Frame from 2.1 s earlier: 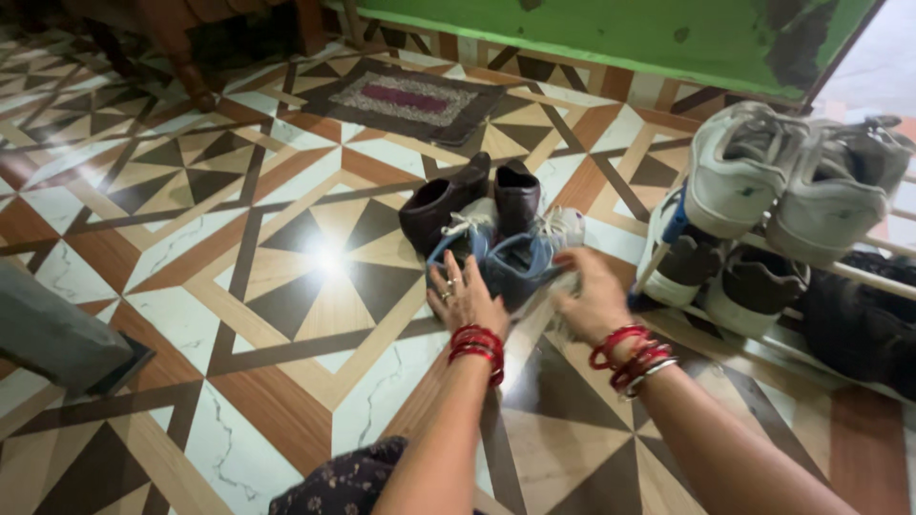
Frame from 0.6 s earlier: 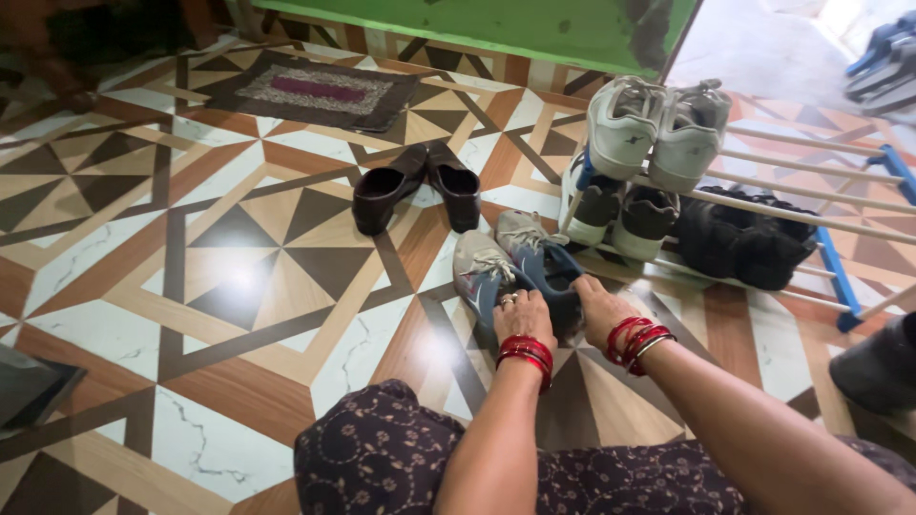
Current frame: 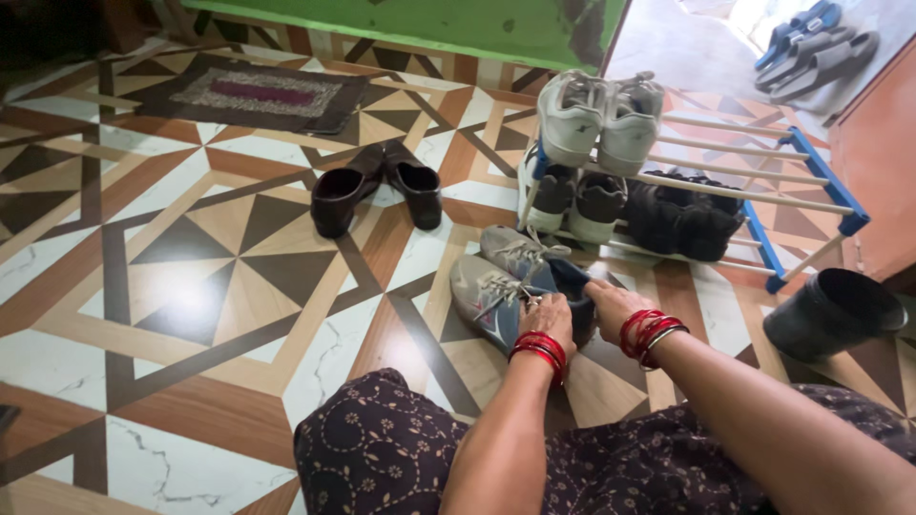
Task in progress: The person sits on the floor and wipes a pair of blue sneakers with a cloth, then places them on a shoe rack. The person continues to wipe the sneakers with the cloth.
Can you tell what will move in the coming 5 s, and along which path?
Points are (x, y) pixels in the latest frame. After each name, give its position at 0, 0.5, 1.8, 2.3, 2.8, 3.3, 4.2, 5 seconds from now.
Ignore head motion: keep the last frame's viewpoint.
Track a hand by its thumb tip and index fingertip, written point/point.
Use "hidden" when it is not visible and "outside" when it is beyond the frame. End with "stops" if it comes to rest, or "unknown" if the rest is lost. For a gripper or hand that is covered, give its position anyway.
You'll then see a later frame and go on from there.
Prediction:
blue and grey sneaker: (494, 303) (511, 308) (621, 285) (628, 290) (604, 297) (596, 295) (632, 283) (632, 283)
blue and grey sneaker: (541, 272) (553, 273) (673, 296) (669, 314) (639, 316) (647, 316) (688, 315) (681, 313)
small greyish cloth: hidden hidden hidden hidden hidden hidden (740, 279) (699, 320)
left hand: (569, 341)/(560, 302) (597, 320)/(586, 310) (625, 349)/(653, 305) (670, 322)/(654, 295) (645, 329)/(637, 303) (639, 336)/(633, 306) (661, 300)/(650, 291) (689, 349)/(661, 284)
right hand: (601, 316)/(588, 295) (605, 350)/(580, 302) (665, 355)/(659, 339) (660, 307)/(659, 278) (635, 322)/(633, 292) (641, 323)/(639, 294) (764, 274)/(769, 270) (696, 351)/(693, 335)

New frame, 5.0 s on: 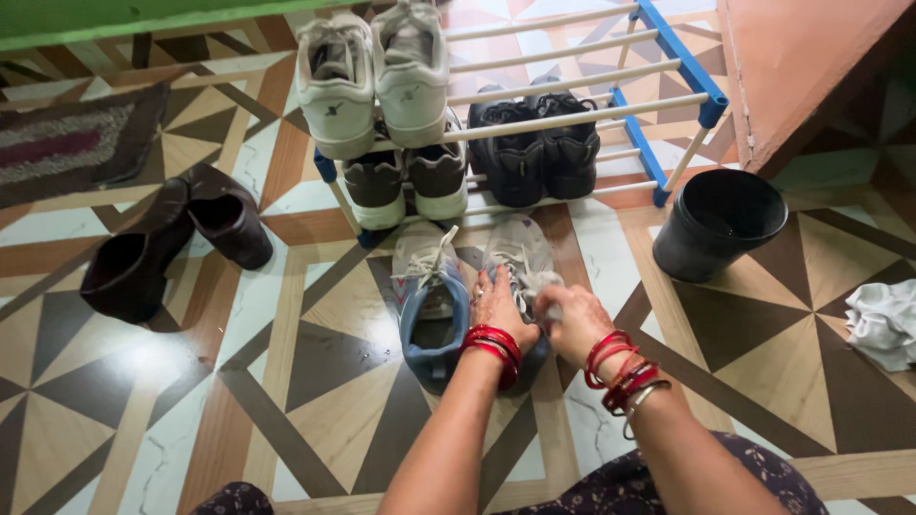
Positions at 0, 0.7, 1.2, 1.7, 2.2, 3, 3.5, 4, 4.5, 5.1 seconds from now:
small greyish cloth: (544, 290) (538, 304) (541, 311) (540, 314) (541, 313) (542, 257) (548, 251) (544, 251) (542, 262) (556, 290)
left hand: (538, 328)/(496, 262) (532, 333)/(505, 266) (519, 327)/(501, 267) (517, 329)/(503, 271) (520, 331)/(503, 270) (521, 330)/(503, 268) (522, 328)/(504, 268) (520, 328)/(503, 268) (519, 331)/(503, 270) (520, 307)/(505, 260)
right hand: (548, 325)/(541, 309) (541, 313)/(537, 290) (541, 322)/(535, 303) (542, 332)/(535, 316) (543, 336)/(540, 319) (545, 269)/(543, 251) (546, 263)/(545, 244) (544, 254)/(539, 237) (548, 274)/(537, 259) (554, 294)/(551, 276)

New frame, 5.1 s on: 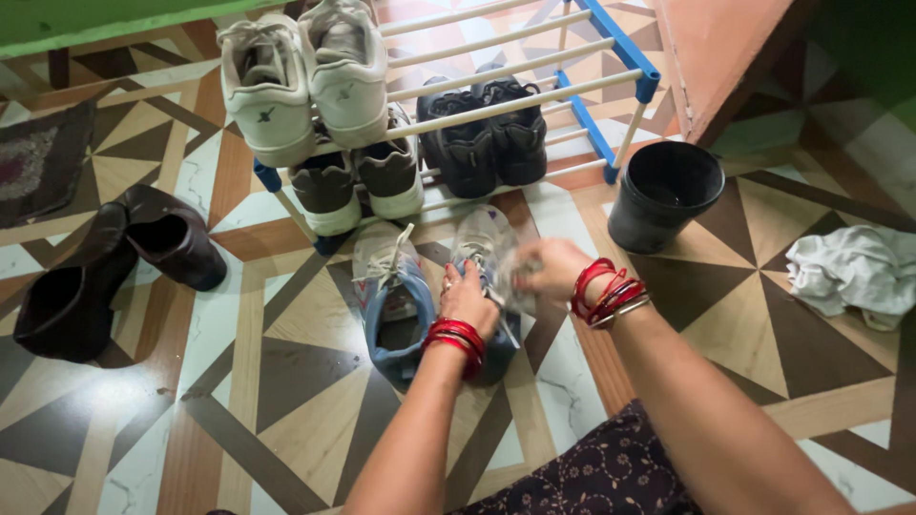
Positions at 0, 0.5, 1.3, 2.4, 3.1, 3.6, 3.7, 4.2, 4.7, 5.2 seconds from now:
blue and grey sneaker: (487, 289) (514, 287) (519, 282) (512, 285) (514, 293) stops
small greyish cloth: (515, 279) (571, 249) (551, 249) (541, 203) (516, 250) (508, 254) (528, 220) (518, 245) (507, 247) (515, 236)
left hand: (483, 300)/(464, 255) (480, 283)/(496, 257) (535, 332)/(507, 268) (536, 337)/(506, 269) (538, 338)/(493, 266) stops
right hand: (513, 284)/(509, 266) (591, 237)/(578, 239) (573, 259)/(551, 242) (540, 234)/(530, 219) (525, 260)/(525, 245) (520, 256)/(511, 241) (516, 253)/(520, 233) (531, 255)/(527, 240) (530, 267)/(518, 244) (530, 235)/(524, 228)

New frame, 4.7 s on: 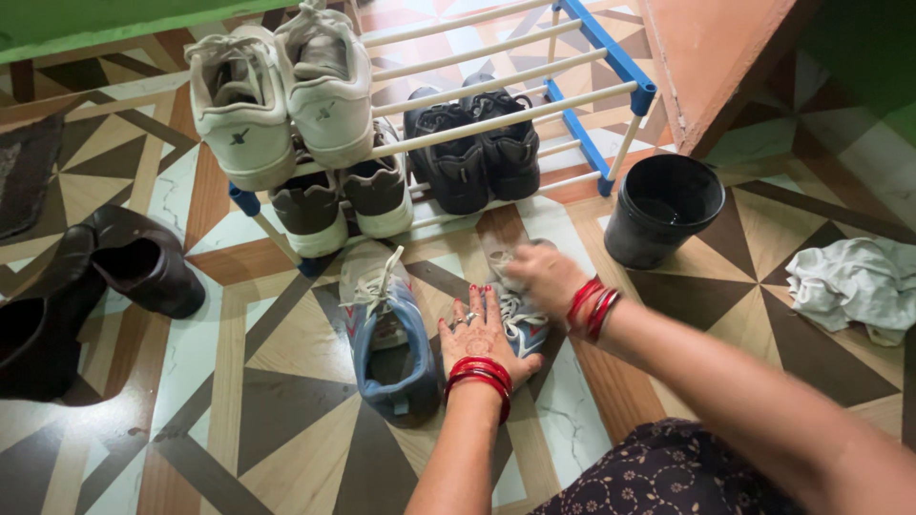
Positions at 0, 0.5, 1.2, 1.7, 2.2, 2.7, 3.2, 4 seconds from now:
small greyish cloth: (504, 263) (513, 252) (511, 265) (507, 259) (526, 239) (507, 264) (522, 252) (529, 259)
right hand: (528, 284)/(515, 260) (528, 251)/(521, 244) (533, 283)/(530, 271) (529, 269)/(521, 263) (533, 266)/(527, 261) (517, 271)/(515, 267) (550, 261)/(541, 253) (565, 273)/(547, 263)

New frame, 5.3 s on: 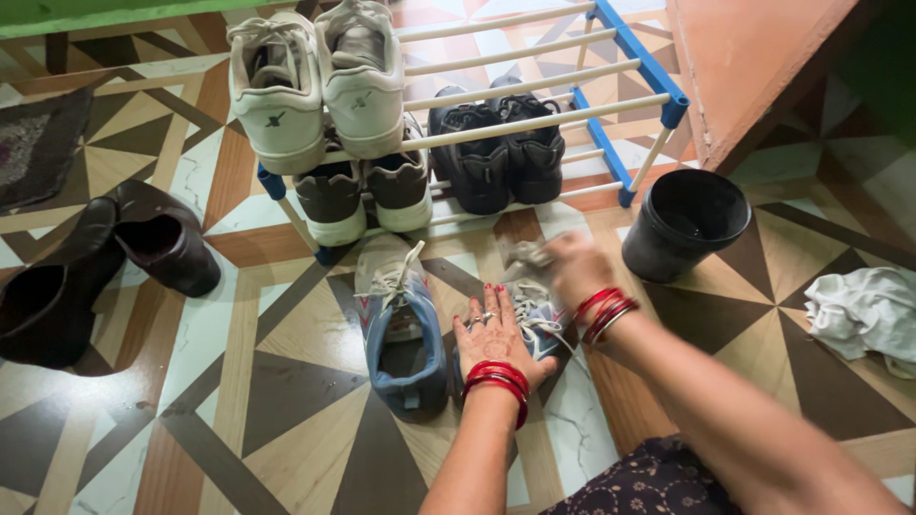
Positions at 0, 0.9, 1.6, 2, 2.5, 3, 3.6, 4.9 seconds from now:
blue and grey sneaker: (525, 318) (555, 305) (552, 307) (549, 309) (544, 313) stops
small greyish cloth: (528, 260) (587, 239) (513, 297) (511, 300) (571, 259) (527, 300) (488, 314) (523, 293)
left hand: (555, 367)/(493, 285) (508, 320)/(515, 298) (538, 353)/(543, 332) (528, 347)/(536, 329) (530, 346)/(536, 326) (534, 353)/(537, 331) (535, 358)/(533, 340) (530, 349)/(532, 328)
right hand: (553, 271)/(539, 257) (621, 249)/(610, 229) (539, 288)/(526, 285) (538, 303)/(525, 302) (592, 277)/(569, 247) (536, 289)/(516, 286) (515, 311)/(486, 307) (542, 285)/(520, 276)

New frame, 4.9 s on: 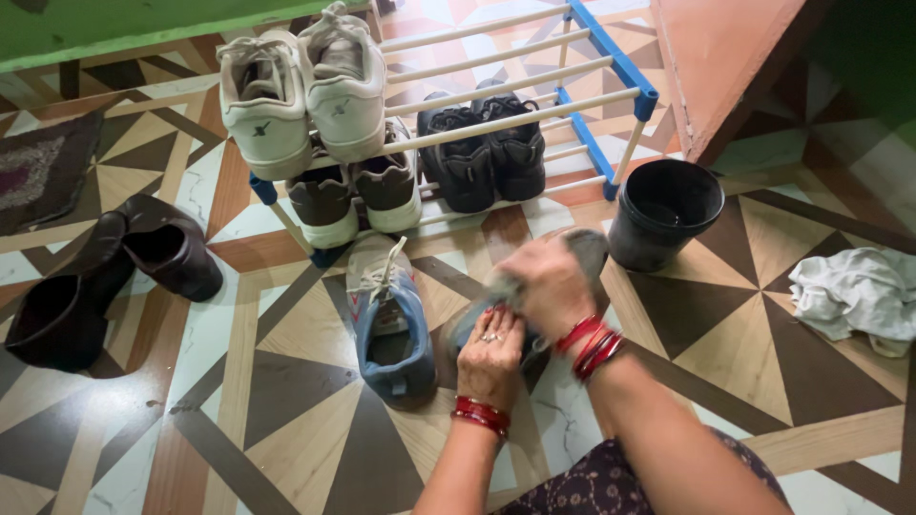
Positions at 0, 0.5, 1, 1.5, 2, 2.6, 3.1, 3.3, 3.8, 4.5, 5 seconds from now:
small greyish cloth: (505, 286) (540, 255) (537, 243) (496, 281) (508, 272) (547, 241) (573, 282) (573, 247) (508, 262) (518, 272) (487, 311)
left hand: (515, 341)/(517, 321) (508, 336)/(512, 313) (513, 338)/(516, 316) (510, 338)/(513, 317) (509, 338)/(514, 314) (511, 341)/(515, 318) (500, 335)/(508, 313) (496, 333)/(506, 310) (501, 329)/(508, 310) (479, 342)/(449, 283) (480, 332)/(443, 288)
right hand: (523, 278)/(502, 271) (538, 260)/(528, 243) (550, 242)/(538, 229) (518, 289)/(499, 274) (531, 276)/(510, 267) (568, 246)/(553, 228) (602, 281)/(596, 271) (601, 247)/(586, 215) (537, 272)/(517, 263) (543, 287)/(516, 288) (499, 309)/(486, 308)

